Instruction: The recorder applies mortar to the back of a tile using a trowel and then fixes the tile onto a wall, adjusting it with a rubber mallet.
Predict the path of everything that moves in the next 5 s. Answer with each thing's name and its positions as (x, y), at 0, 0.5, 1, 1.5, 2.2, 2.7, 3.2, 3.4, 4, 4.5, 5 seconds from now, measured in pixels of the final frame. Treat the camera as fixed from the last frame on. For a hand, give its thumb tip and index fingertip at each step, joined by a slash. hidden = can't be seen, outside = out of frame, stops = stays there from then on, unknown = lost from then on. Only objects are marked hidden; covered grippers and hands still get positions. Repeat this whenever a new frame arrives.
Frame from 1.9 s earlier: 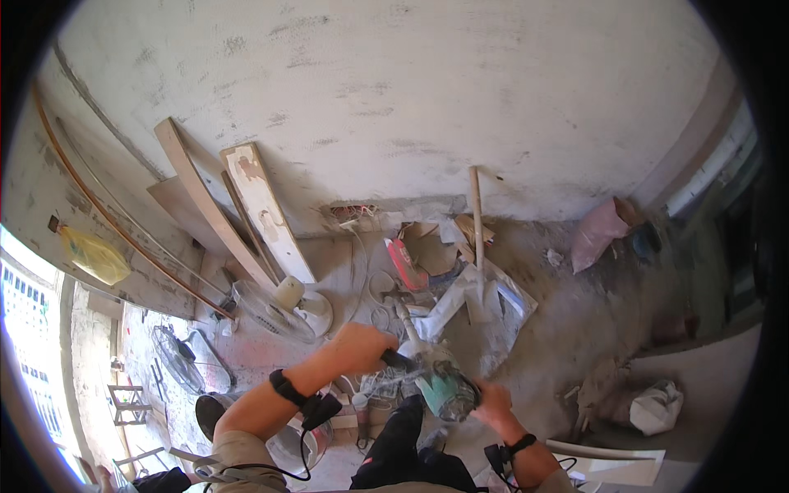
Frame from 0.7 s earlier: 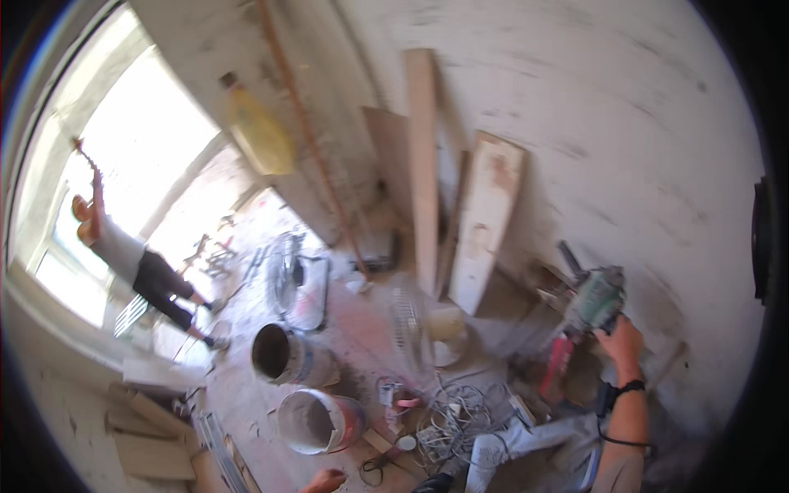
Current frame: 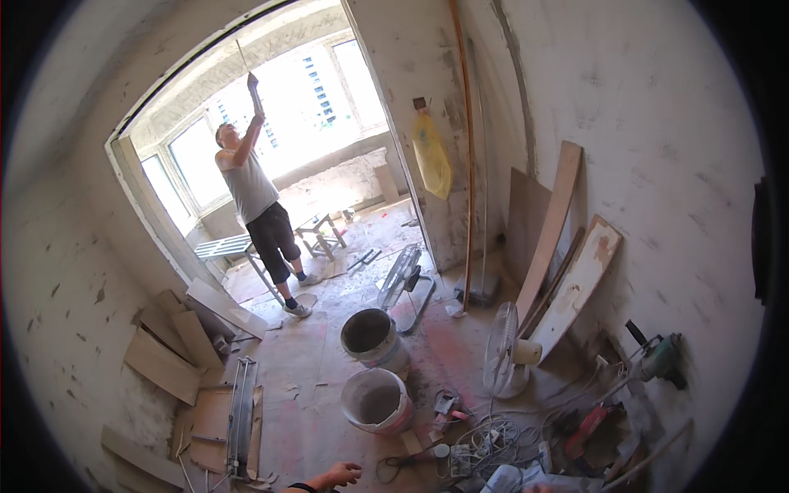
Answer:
left hand: (361, 471)/(360, 469) outside outside (250, 457)/(253, 458) (248, 368)/(251, 371) (274, 305)/(277, 307) (294, 277)/(296, 281) (293, 273)/(295, 277) (333, 220)/(334, 222) (361, 188)/(364, 191) (390, 177)/(392, 180)
right hand: (523, 489)/(534, 481) outside outside (363, 452)/(372, 455) (336, 324)/(342, 326) (352, 381)/(353, 387) (363, 294)/(360, 298) (376, 257)/(376, 261) (390, 250)/(388, 254) (403, 206)/(402, 210) (415, 206)/(414, 209)

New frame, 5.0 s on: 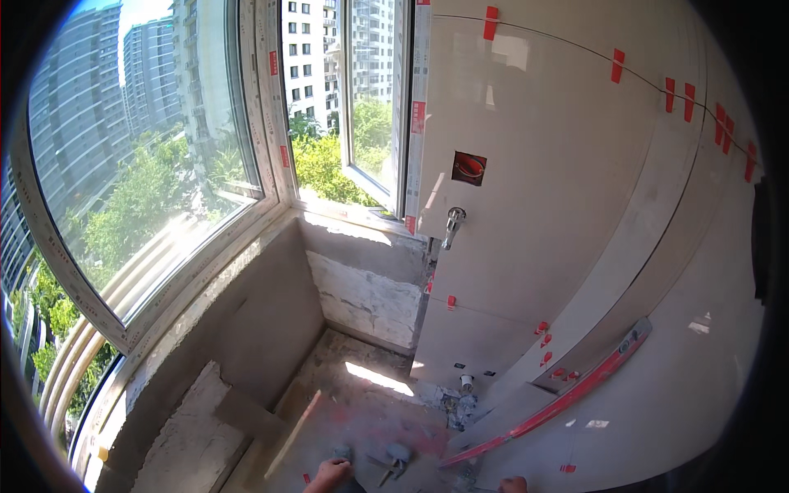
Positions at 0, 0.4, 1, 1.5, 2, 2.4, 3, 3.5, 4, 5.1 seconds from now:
left hand: (349, 464)/(349, 461) (344, 377)/(347, 378) (403, 309)/(406, 307) (431, 228)/(433, 209) (437, 134)/(440, 121) (445, 106)/(453, 95) (459, 111)/(470, 100) (451, 117)/(469, 112) (394, 249)/(405, 253) (414, 468)/(413, 463)
right hand: (500, 481)/(497, 484) outside unknown

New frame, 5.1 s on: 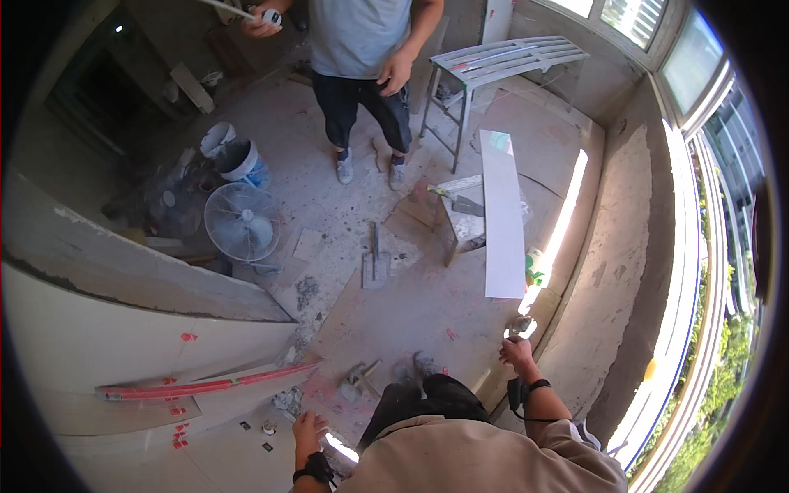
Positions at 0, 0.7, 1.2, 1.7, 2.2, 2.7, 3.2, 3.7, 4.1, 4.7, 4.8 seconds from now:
left hand: (311, 409)/(313, 411) (319, 402)/(323, 402) (327, 433)/(332, 425) (364, 403)/(367, 400) (442, 447)/(445, 443) (489, 451)/(491, 450) (528, 449)/(534, 456) (515, 426)/(517, 426) (432, 456)/(431, 455) (312, 422)/(307, 425) (295, 418)/(290, 422)
right hand: (504, 340)/(500, 339) (509, 370)/(514, 369) (461, 304)/(463, 306) (408, 256)/(411, 259) (381, 272)/(387, 271) (375, 311)/(379, 311) (374, 299)/(379, 298) (370, 306)/(373, 303) (437, 282)/(443, 284) (457, 257)/(466, 256) (445, 249)/(452, 251)

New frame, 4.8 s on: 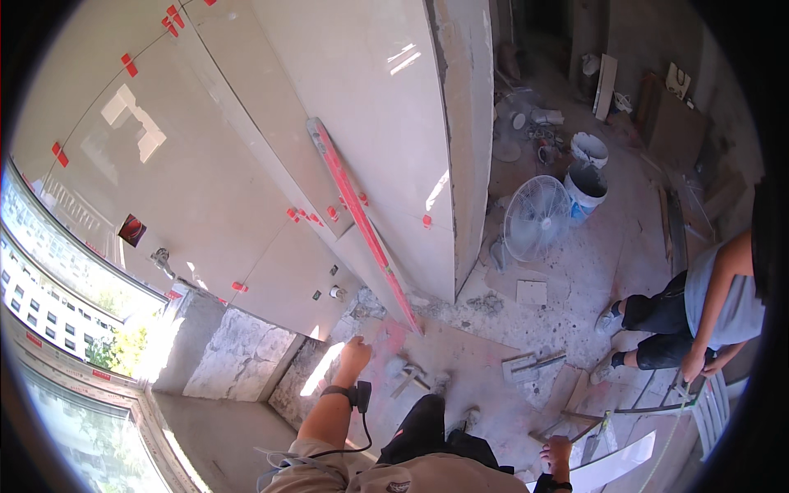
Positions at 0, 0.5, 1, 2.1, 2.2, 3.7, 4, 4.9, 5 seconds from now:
long tile with a notched corner: (370, 265) (370, 265) (364, 274) (339, 335) (352, 336) (563, 333) (584, 321) (600, 241) (597, 223)
narrow-bladed mortar trowel: (596, 436) (596, 436) (596, 436) (596, 436) (596, 436) (596, 436) (579, 447) (655, 348) (662, 319)
left hand: (365, 344)/(356, 335) (343, 253)/(338, 237) (343, 253)/(342, 243) (322, 329)/(313, 325) (342, 330)/(331, 326) (567, 334)/(563, 320) (600, 313)/(589, 301) (610, 225)/(605, 220) (609, 212)/(603, 205)
right hand: (548, 434)/(547, 441) (549, 454)/(546, 455) (545, 423)/(540, 426) (539, 402)/(535, 405) (539, 399)/(533, 403) (578, 420)/(561, 415) (566, 435)/(563, 432) (649, 360)/(647, 366) (655, 336)/(654, 341)

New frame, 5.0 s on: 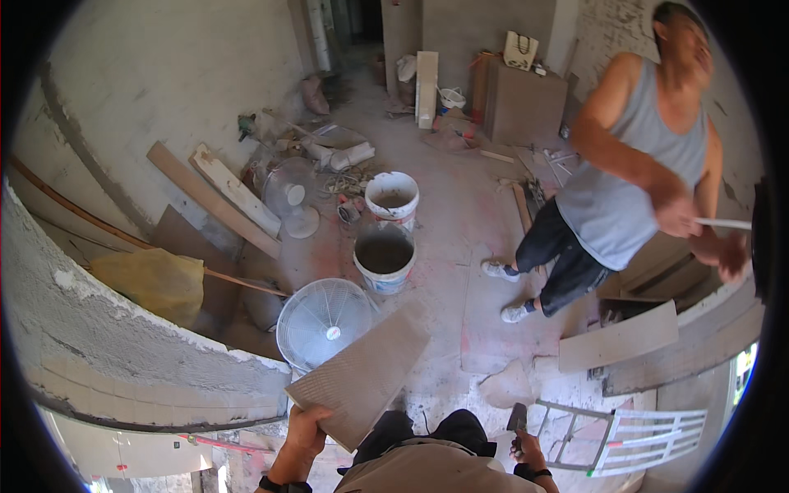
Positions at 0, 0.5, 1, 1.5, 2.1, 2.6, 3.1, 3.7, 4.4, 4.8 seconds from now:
long tile with a notched corner: (360, 373) (352, 310) (369, 302) (363, 314) (371, 311) (358, 304) (367, 299) (412, 272) (529, 400) (532, 429)
narrow-bladed mortar trowel: (517, 422) (477, 292) (436, 215) (407, 233) (383, 236) (380, 286) (397, 236) (416, 229) hidden hidden
left hand: (329, 410)/(331, 388) (335, 357)/(326, 342) (369, 351)/(355, 342) (347, 361)/(341, 370) (354, 357)/(351, 366) (337, 345)/(337, 347) (344, 343)/(345, 346) (442, 295)/(434, 302) (546, 390)/(540, 395) (563, 415)/(563, 421)
right hand: (517, 429)/(516, 435) (483, 307)/(487, 319) (452, 243)/(456, 248) (436, 243)/(436, 241) (409, 248)/(418, 250) (417, 289)/(433, 295) (419, 255)/(431, 260) (432, 242)/(432, 239) (414, 264)/(418, 262) (387, 344)/(390, 340)

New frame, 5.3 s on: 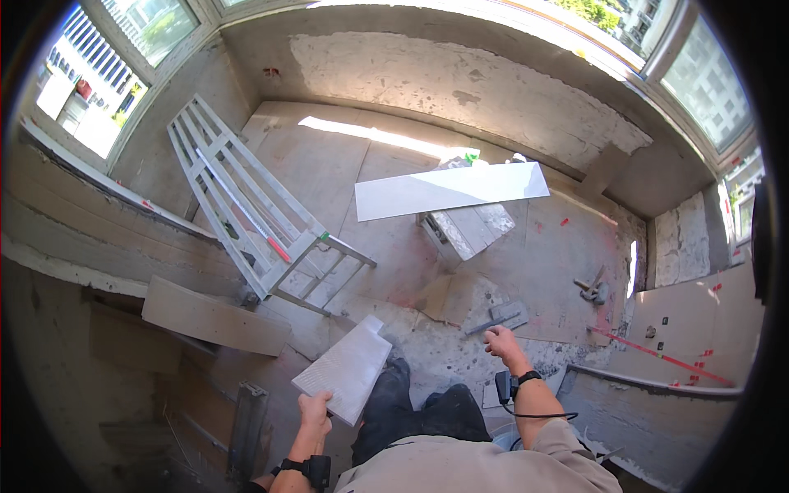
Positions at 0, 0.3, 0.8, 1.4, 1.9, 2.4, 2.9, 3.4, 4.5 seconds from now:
long tile with a notched corner: (348, 370) (332, 372) (340, 361) (342, 344) (329, 388) (331, 390) (332, 391) (374, 474) outside
dirty crumpled rag: hidden hidden hidden hidden (446, 247) (452, 249) (413, 280) (341, 339) outside
left hand: (329, 390)/(325, 382) (323, 400)/(318, 395) (305, 426)/(295, 418) (298, 396)/(296, 401) (314, 426)/(309, 424) (313, 427)/(306, 424) (330, 413)/(332, 413) outside/(390, 489) outside
right hand: (487, 331)/(485, 330) (446, 297)/(447, 298) (440, 248)/(447, 248) (455, 247)/(460, 249) (449, 245)/(452, 249) (445, 241)/(449, 239) (433, 264)/(442, 270) (342, 332)/(347, 319) outside

